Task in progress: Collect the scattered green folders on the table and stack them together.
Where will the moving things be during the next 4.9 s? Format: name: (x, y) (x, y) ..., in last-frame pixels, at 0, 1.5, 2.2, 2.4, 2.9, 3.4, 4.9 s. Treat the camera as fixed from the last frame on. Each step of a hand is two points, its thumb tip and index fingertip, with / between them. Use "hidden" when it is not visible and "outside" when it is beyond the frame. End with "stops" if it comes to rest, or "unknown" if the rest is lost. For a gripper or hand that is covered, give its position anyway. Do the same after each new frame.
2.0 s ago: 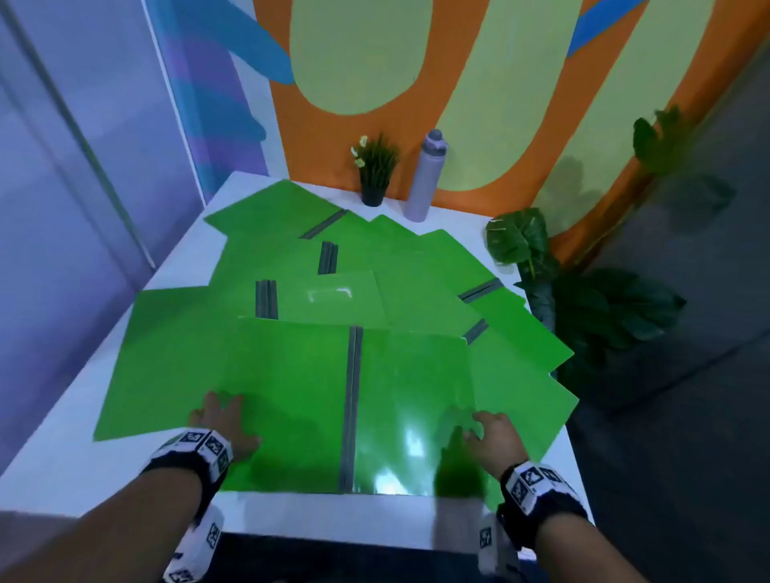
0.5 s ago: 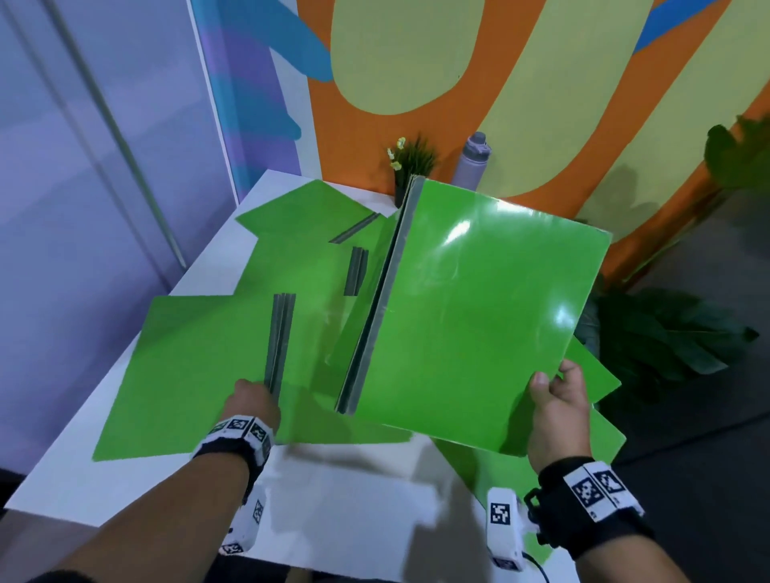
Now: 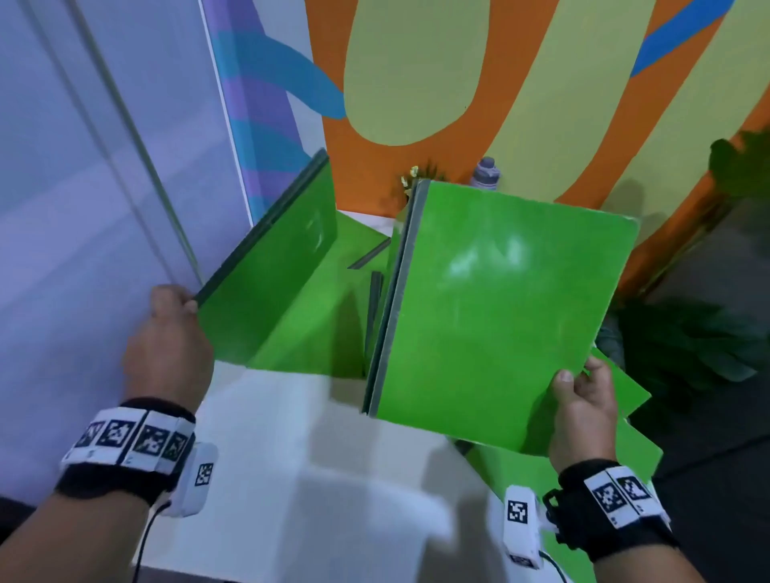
green folder with grey spine: (499, 315) (373, 343) (359, 416) (362, 425) (346, 398) (356, 417) hidden
green folder with grey spine: (523, 471) (523, 471) (512, 405) (510, 403) (514, 366) (400, 347) (466, 374)
green folder with grey spine: (355, 319) (355, 319) (355, 319) (355, 319) (355, 319) (355, 319) (366, 335)
left hand: (182, 305)/(181, 302) (299, 365)/(296, 355) (302, 418)/(293, 413) (304, 429)/(292, 423) (289, 402)/(282, 395) (330, 393)/(326, 385) (324, 388)/(311, 381)
right hand: (559, 371)/(566, 355) (474, 389)/(474, 378) (503, 453)/(514, 452) (484, 449)/(506, 440) (514, 409)/(517, 399) (417, 409)/(409, 396) (531, 392)/(541, 382)

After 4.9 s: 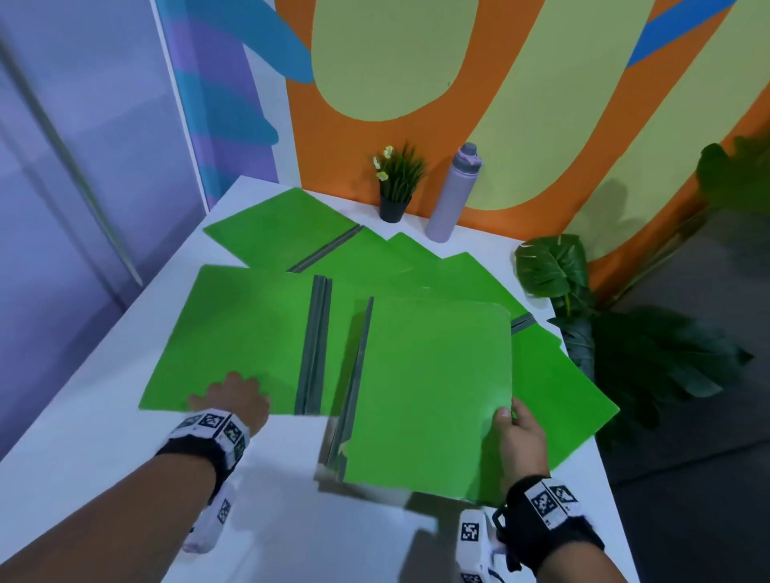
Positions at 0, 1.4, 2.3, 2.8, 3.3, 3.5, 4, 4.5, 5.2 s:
green folder with grey spine: (430, 397) (406, 373) (290, 357) (278, 361) (299, 390) (346, 405) (397, 437) (391, 462) (392, 468)
green folder with grey spine: (313, 345) (292, 312) hidden hidden hidden hidden hidden hidden hidden
green folder with grey spine: (322, 250) (322, 250) (322, 250) (322, 250) (322, 250) (322, 250) (265, 317) (248, 346) (250, 382)
green folder with grey spine: (529, 339) (529, 339) (452, 339) (435, 339) (434, 426) (478, 450) stops
left hand: (268, 397)/(255, 386) (268, 348)/(265, 360) (231, 379)/(227, 367) (210, 388)/(203, 375) (232, 408)/(231, 395) (277, 411)/(278, 392) (263, 441)/(256, 401) (226, 419)/(210, 370) (224, 412)/(213, 397)
right hand: (500, 410)/(511, 398) (474, 398)/(488, 392) (399, 356)/(409, 337) (389, 381)/(386, 360) (407, 441)/(400, 442) (422, 421)/(439, 409) (467, 447)/(482, 423) (454, 455)/(472, 435) (459, 450)/(473, 429)

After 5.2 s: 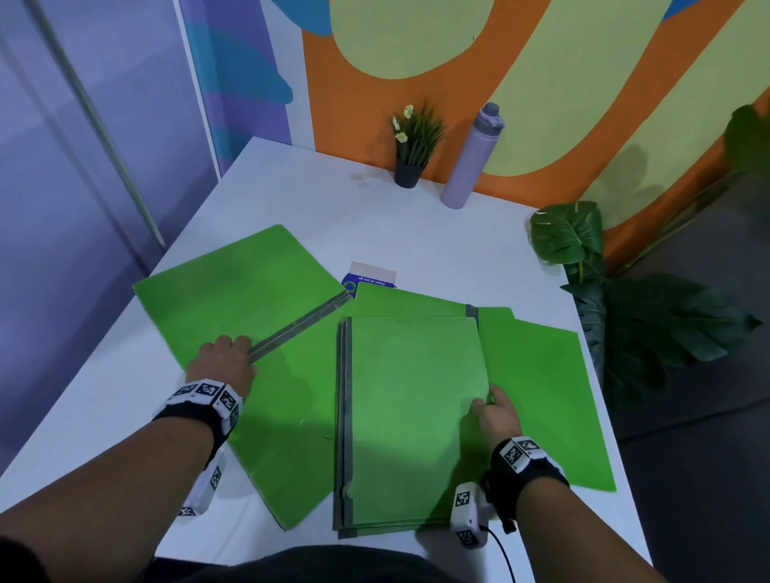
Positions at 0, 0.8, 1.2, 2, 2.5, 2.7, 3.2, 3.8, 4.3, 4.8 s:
green folder with grey spine: (413, 421) (414, 410) (420, 323) (369, 356) (341, 385) (342, 386) (327, 354) (311, 442) hidden hidden
green folder with grey spine: (279, 339) (267, 340) (247, 155) hidden hidden hidden hidden hidden hidden hidden
green folder with grey spine: (523, 379) (523, 379) (523, 379) (523, 379) (477, 381) (473, 379) (494, 230) (347, 364) (397, 360) (456, 342)
green folder with grey spine: hidden hidden (351, 499) (351, 499) (351, 499) (351, 499) (351, 499) (351, 499) (351, 499) (334, 391)
left hand: (255, 367)/(243, 353) (239, 347)/(237, 348) (147, 194)/(149, 180) (307, 348)/(309, 345) (280, 392)/(259, 392) (278, 392)/(259, 394) (271, 358)/(264, 361) (290, 363)/(271, 397) (318, 363)/(322, 348) (275, 407)/(275, 367)
right hand: (477, 404)/(489, 386) (479, 392)/(490, 372) (481, 347)/(488, 335) (444, 364)/(451, 343) (446, 413)/(461, 409) (459, 409)/(462, 400) (522, 300)/(520, 271) (402, 433)/(368, 400) (461, 350)/(474, 342) (510, 368)/(516, 354)

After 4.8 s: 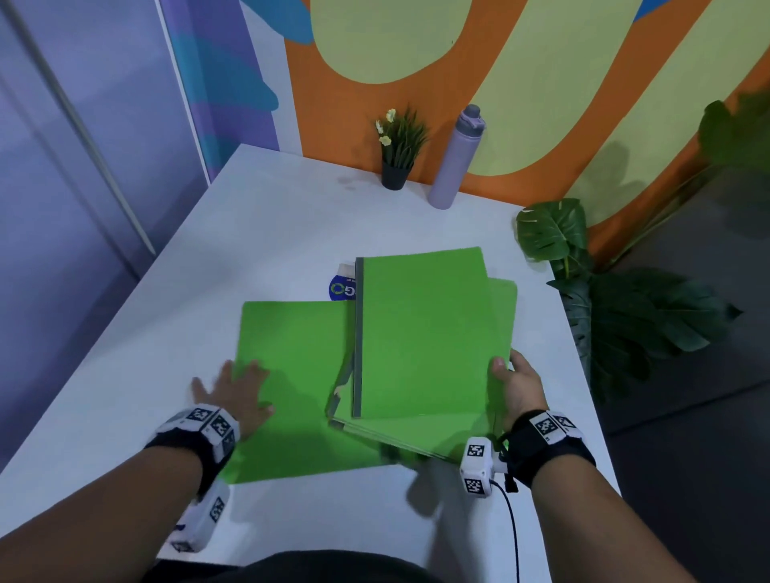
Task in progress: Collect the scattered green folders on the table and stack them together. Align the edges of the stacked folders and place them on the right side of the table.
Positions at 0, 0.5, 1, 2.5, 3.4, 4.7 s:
green folder with grey spine: (423, 334) (376, 368) (392, 379) (324, 312) (375, 399) (375, 289)
green folder with grey spine: (315, 387) (276, 379) (282, 363) hidden hidden hidden
left hand: (265, 407)/(265, 368) (282, 383)/(262, 388) (283, 376)/(275, 379) (293, 335)/(282, 286) (327, 291)/(296, 251) (282, 272)/(288, 290)
right hand: (494, 362)/(500, 348) (442, 378)/(452, 387) (453, 387)/(462, 381) (436, 338)/(444, 305) (460, 304)/(458, 267) (426, 328)/(437, 304)

